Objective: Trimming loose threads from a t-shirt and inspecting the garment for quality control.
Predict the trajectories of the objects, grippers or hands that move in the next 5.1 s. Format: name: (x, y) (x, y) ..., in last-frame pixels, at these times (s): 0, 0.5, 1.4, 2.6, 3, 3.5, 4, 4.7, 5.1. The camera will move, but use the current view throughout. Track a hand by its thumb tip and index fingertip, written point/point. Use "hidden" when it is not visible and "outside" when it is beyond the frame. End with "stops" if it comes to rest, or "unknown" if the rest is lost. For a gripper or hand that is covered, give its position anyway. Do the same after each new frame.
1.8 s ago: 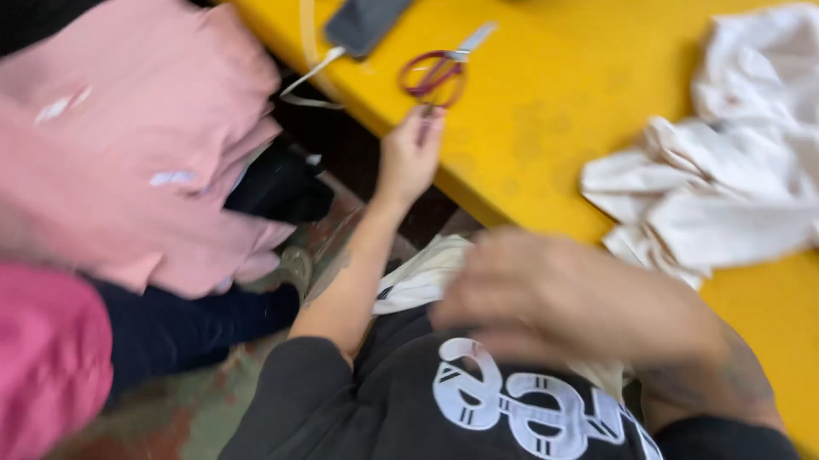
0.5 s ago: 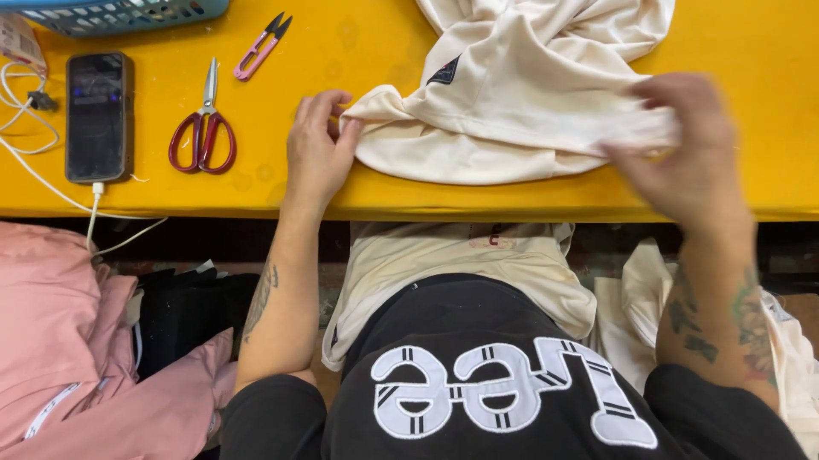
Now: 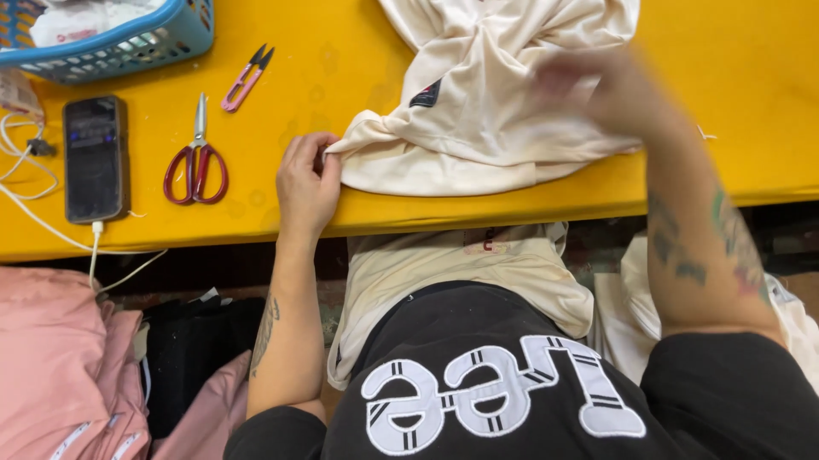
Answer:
cream t-shirt: (493, 102) (463, 80) (465, 63) (462, 89) (468, 89) (478, 88) (489, 84) (481, 99) (520, 77)
pink thread snips: (247, 79) (247, 79) (247, 79) (247, 79) (249, 66) (376, 46) (428, 45) outside outside
left hand: (330, 155)/(337, 145) (362, 60)/(380, 60) outside (433, 28)/(428, 24) (257, 69)/(237, 47) (376, 61)/(378, 8) (427, 62)/(429, 30) outside outside
right hand: (562, 92)/(534, 72) (491, 8)/outside (469, 20)/outside (443, 18)/(446, 33) (432, 26)/(438, 40) (440, 15)/(449, 37) (439, 19)/(445, 41) outside outside

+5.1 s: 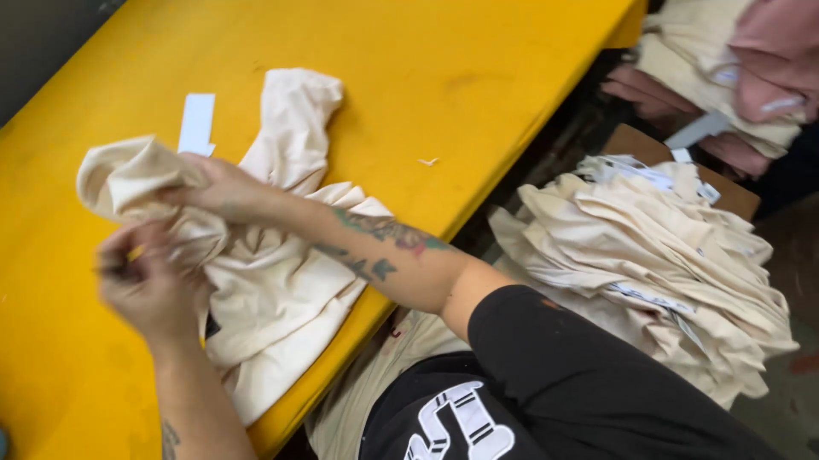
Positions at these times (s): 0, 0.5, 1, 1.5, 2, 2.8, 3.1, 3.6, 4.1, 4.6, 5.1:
cream t-shirt: (256, 249) (260, 240) (259, 251) (258, 240) (253, 257) (242, 266) (236, 280) (245, 263) (229, 272) (240, 277) (239, 273)
pink thread snips: (118, 271) (95, 281) (90, 288) (64, 299) (55, 304) (61, 302) (16, 336) (62, 295) (80, 297) (114, 286) (115, 288)
left hand: (145, 232)/(144, 234) (128, 248)/(130, 266) (121, 255)/(125, 263) (99, 262)/(102, 291) (85, 272)/(90, 287) (90, 263)/(96, 263) (51, 296)/(40, 303) (86, 288)/(66, 269) (128, 263)/(99, 256) (156, 255)/(121, 271) (142, 252)/(128, 249)
right hand: (159, 196)/(153, 166) (163, 201)/(158, 187) (151, 234)/(158, 220) (175, 200)/(163, 174) (192, 182)/(169, 184) (148, 258)/(143, 230) (136, 267)/(163, 275) (159, 231)/(172, 212) (155, 206)/(158, 210) (154, 213)/(183, 264) (160, 213)/(160, 224)

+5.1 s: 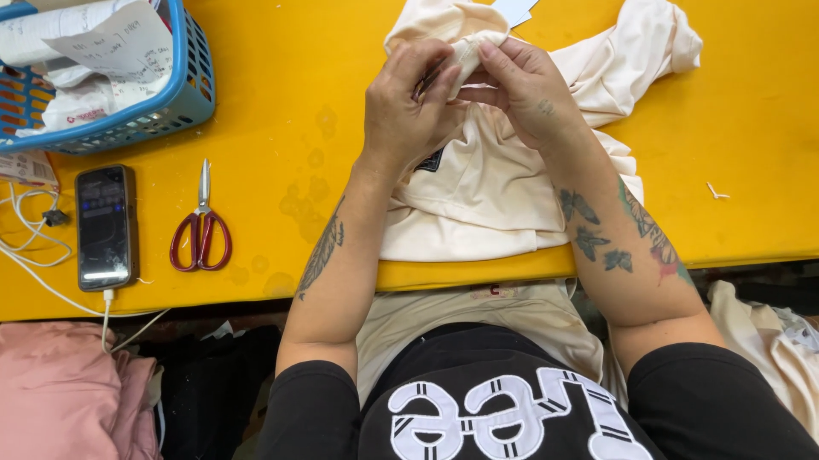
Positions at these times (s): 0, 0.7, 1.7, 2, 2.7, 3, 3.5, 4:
pink thread snips: (425, 82) (437, 60) (447, 63) (448, 63) (447, 65) (448, 65) (441, 64) (447, 77)
left hand: (454, 69)/(448, 57) (448, 71)/(447, 24) (455, 72)/(457, 41) (454, 76)/(453, 36) (448, 76)/(454, 40) (449, 77)/(454, 41) (444, 80)/(448, 39) (454, 92)/(457, 59)
right hand: (482, 47)/(462, 56) (475, 55)/(459, 50) (457, 63)/(444, 68) (466, 61)/(449, 51) (470, 59)/(453, 54) (469, 61)/(453, 61) (472, 61)/(452, 50) (472, 62)/(454, 62)

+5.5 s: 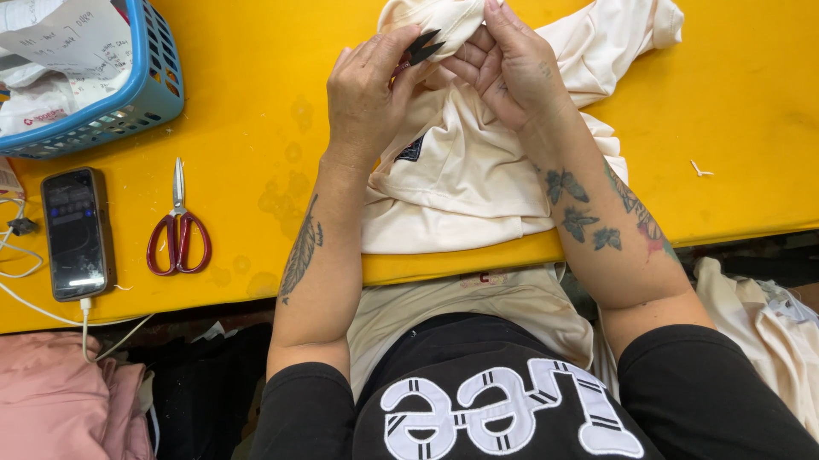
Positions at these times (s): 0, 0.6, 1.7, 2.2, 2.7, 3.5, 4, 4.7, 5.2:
cream t-shirt: (473, 143) (473, 142) (468, 139) (463, 136) (462, 132) (460, 135) (463, 136) stops
pink thread snips: (416, 52) (404, 43) (348, 47) (286, 35) (251, 37) (277, 35) (288, 41) (305, 30) (391, 61)
left hand: (432, 61)/(418, 36) (417, 53)/(410, 27) (382, 42)/(374, 43) (318, 7)/(320, 6) (277, 7)/(277, 21) (316, 18)/outside (325, 13)/outside (358, 33)/(342, 11) (422, 54)/(413, 44)
right hand: (489, 4)/(465, 3) (488, 2)/outside (464, 13)/(444, 14) outside (429, 64)/(437, 110) (477, 9)/(451, 6) (444, 38)/(437, 17) (442, 55)/(434, 12) (443, 45)/outside

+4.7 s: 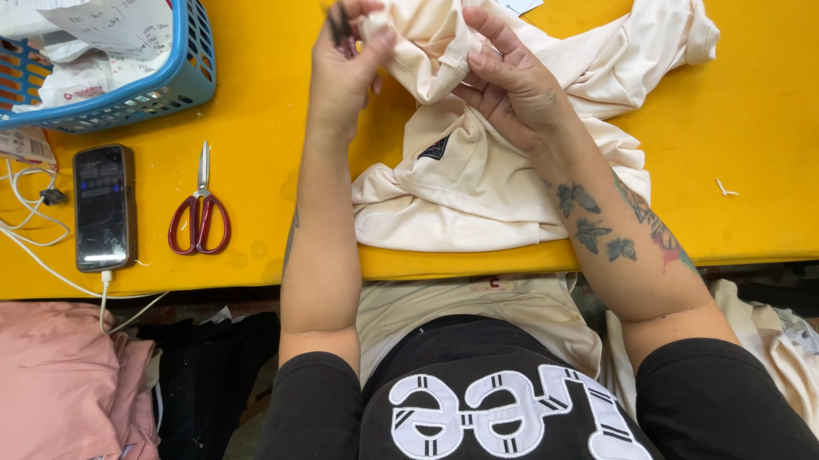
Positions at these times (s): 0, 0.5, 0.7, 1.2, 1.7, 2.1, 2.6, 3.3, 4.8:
pink thread snips: (340, 28) (422, 64) (428, 44) (447, 61) (445, 61) (407, 67) (400, 57) (423, 66) (459, 60)
left hand: (391, 34)/(377, 12) (454, 58)/(446, 49) (461, 67)/(438, 4) (459, 69)/(454, 19) (453, 70)/(451, 22) (420, 62)/(407, 41) (424, 43)/(423, 25) (466, 66)/(455, 31) (468, 76)/(457, 19)
right hand: (472, 61)/(467, 18) (474, 51)/(481, 2) (475, 50)/(488, 0) (472, 51)/outside (474, 49)/outside (493, 27)/(498, 2) (561, 41)/(559, 27) (491, 49)/(487, 44) (481, 44)/(477, 34)

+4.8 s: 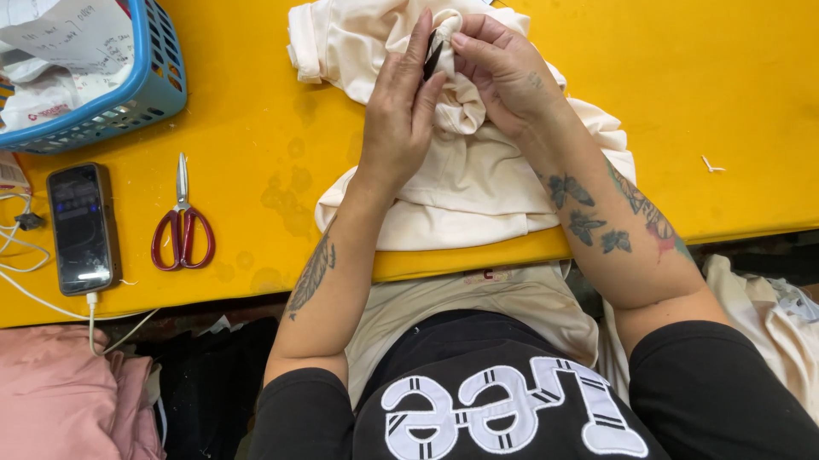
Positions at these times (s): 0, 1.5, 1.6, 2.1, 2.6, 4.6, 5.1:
cream t-shirt: (467, 141) (464, 137) (466, 136) (468, 137) (479, 116) hidden (473, 94)
pink thread snips: (430, 59) (418, 51) (418, 54) (417, 51) (239, 62) (221, 119) (221, 119)
left hand: (441, 74)/(424, 17) (428, 67)/(421, 24) (429, 68)/(420, 23) (421, 66)/(417, 25) (255, 47)/(209, 23) unknown
right hand: (452, 40)/(447, 30) (443, 46)/(439, 32) (447, 41)/(443, 28) (443, 49)/(439, 37) outside unknown

